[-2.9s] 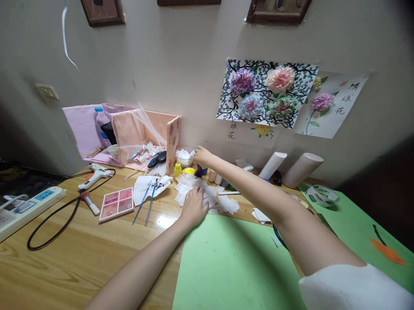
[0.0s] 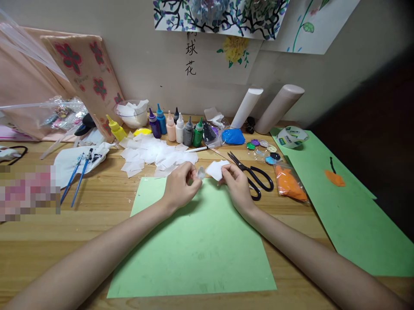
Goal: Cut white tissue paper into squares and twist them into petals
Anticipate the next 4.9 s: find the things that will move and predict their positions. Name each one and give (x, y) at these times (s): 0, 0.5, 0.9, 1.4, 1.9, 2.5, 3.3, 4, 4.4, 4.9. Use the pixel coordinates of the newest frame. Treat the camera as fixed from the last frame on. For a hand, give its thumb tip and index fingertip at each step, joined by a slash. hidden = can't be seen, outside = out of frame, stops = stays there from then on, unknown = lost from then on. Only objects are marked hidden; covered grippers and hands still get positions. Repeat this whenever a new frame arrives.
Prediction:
white tissue square stack: (216, 170) (206, 201) stops
thin white tissue square: (200, 174) (206, 175) (206, 175) (206, 175) (210, 176) stops
left hand: (196, 178)/(194, 179) (207, 178)/(203, 175) (204, 176)/(205, 177) (205, 176)/(204, 178) (203, 180)/(209, 177) (208, 181)/(205, 179) (204, 177)/(201, 181) (205, 177)/(203, 179) (205, 177)/(204, 179) (206, 180)/(203, 182)
right hand: (221, 167)/(220, 173) (210, 175)/(208, 179) (209, 177)/(205, 177) (207, 181)/(205, 181) (217, 171)/(213, 185) (214, 174)/(210, 188) (208, 182)/(206, 191) (208, 181)/(210, 190) (209, 180)/(208, 189) (209, 179)/(206, 187)

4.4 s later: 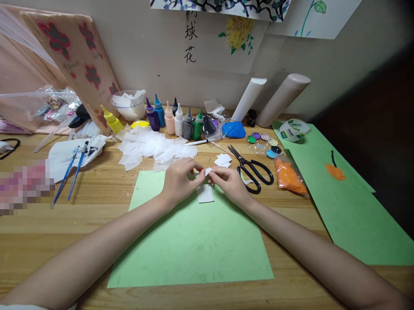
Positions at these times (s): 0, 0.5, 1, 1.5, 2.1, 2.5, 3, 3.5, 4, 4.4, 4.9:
thin white tissue square: (208, 172) (208, 172) (208, 172) (208, 166) (206, 168) (208, 172) (208, 172) (206, 171) (212, 162) (208, 172) (208, 170)
left hand: (205, 171)/(204, 172) (206, 173)/(203, 175) (205, 172)/(202, 176) (207, 174)/(207, 169) (202, 171)/(201, 173) (205, 173)/(203, 175) (206, 174)/(205, 174) (202, 172)/(200, 175) (186, 159)/(186, 161) (204, 172)/(202, 170) (205, 173)/(202, 174)
right hand: (208, 173)/(208, 182) (209, 173)/(206, 181) (207, 176)/(205, 179) (209, 172)/(206, 177) (208, 175)/(206, 179) (207, 176)/(203, 180) (207, 176)/(203, 180) (207, 176)/(204, 179) (217, 166)/(219, 174) (210, 171)/(207, 176) (208, 173)/(206, 178)

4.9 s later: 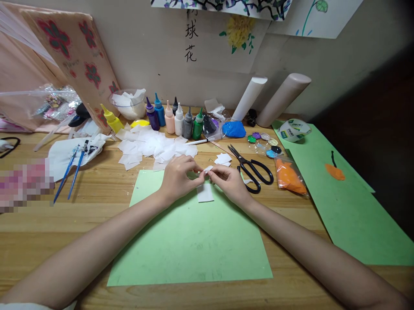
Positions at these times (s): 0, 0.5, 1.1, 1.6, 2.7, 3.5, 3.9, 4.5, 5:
thin white tissue square: (208, 170) (207, 170) (207, 171) (207, 172) (207, 171) (207, 173) (208, 174) (206, 172) (216, 162)
left hand: (205, 172)/(202, 174) (204, 172)/(201, 174) (206, 174)/(204, 175) (206, 173)/(203, 177) (207, 173)/(206, 176) (206, 175)/(206, 177) (206, 175)/(206, 176) (196, 166)/(196, 169) (188, 154)/(187, 160)
right hand: (208, 173)/(206, 178) (208, 174)/(205, 176) (207, 175)/(204, 179) (206, 175)/(203, 177) (207, 175)/(206, 177) (207, 176)/(205, 180) (208, 177)/(206, 181) (211, 175)/(211, 179) (213, 168)/(210, 161)

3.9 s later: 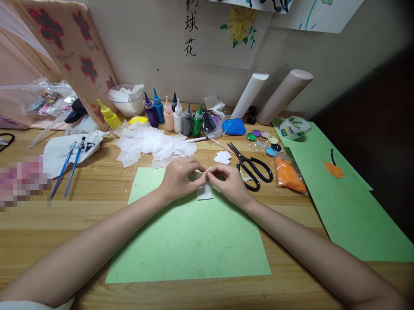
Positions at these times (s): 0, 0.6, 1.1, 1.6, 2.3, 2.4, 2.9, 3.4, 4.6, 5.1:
thin white tissue square: (207, 171) (205, 170) (215, 160) (208, 167) (206, 166) (206, 166) (208, 164) (205, 166) (202, 161) (202, 157)
left hand: (205, 173)/(205, 173) (196, 163)/(195, 166) (187, 152)/(186, 158) (207, 171)/(210, 170) (204, 164)/(199, 167) (203, 163)/(199, 165) (206, 169)/(204, 167) (204, 169)/(203, 170) (177, 147)/(179, 150) (213, 192)/(207, 184)
right hand: (207, 174)/(205, 179) (210, 172)/(211, 177) (212, 166)/(209, 158) (211, 167)/(203, 175) (206, 170)/(207, 174) (207, 169)/(206, 173) (210, 166)/(209, 179) (209, 168)/(207, 180) (210, 166)/(208, 170) (220, 161)/(220, 156)

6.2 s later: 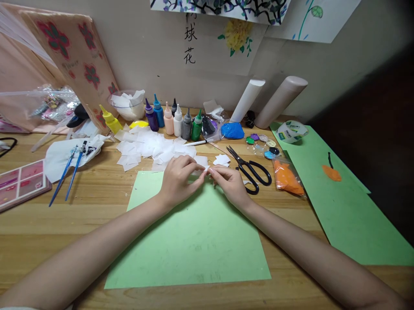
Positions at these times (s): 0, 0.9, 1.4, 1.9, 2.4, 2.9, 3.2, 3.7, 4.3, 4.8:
white tissue square stack: (207, 171) (205, 174) (206, 168) (201, 178) (206, 173) (205, 171) (205, 172) (206, 166) (206, 172) (206, 173)
left hand: (205, 173)/(203, 171) (204, 172)/(204, 172) (204, 168)/(196, 178) (204, 166)/(198, 173) (207, 173)/(200, 173) (202, 171)/(199, 173) (202, 171)/(199, 174) (206, 175)/(204, 171) (203, 172)/(199, 176) (202, 173)/(198, 177)
right hand: (210, 171)/(205, 178) (207, 174)/(202, 173) (212, 168)/(209, 172) (205, 177)/(203, 180) (209, 170)/(210, 181) (210, 169)/(209, 183) (208, 171)/(210, 184) (211, 168)/(212, 182) (210, 171)/(210, 186) (207, 175)/(208, 185)

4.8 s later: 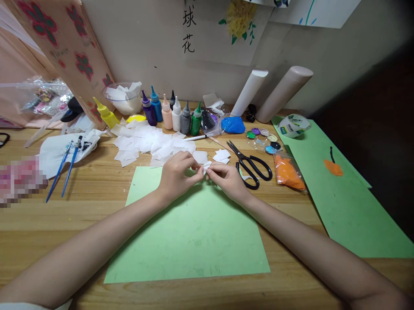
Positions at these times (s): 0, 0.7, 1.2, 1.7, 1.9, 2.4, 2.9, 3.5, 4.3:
left hand: (202, 168)/(198, 172) (202, 169)/(203, 169) (204, 169)/(203, 167) (201, 168)/(200, 167) (196, 160)/(195, 160) (195, 157)/(196, 154) (203, 169)/(202, 168) stops
right hand: (206, 170)/(208, 181) (207, 169)/(207, 173) (207, 170)/(208, 174) (207, 169)/(209, 173) (211, 166)/(213, 170) (210, 166)/(211, 170) (206, 168)/(205, 171) stops

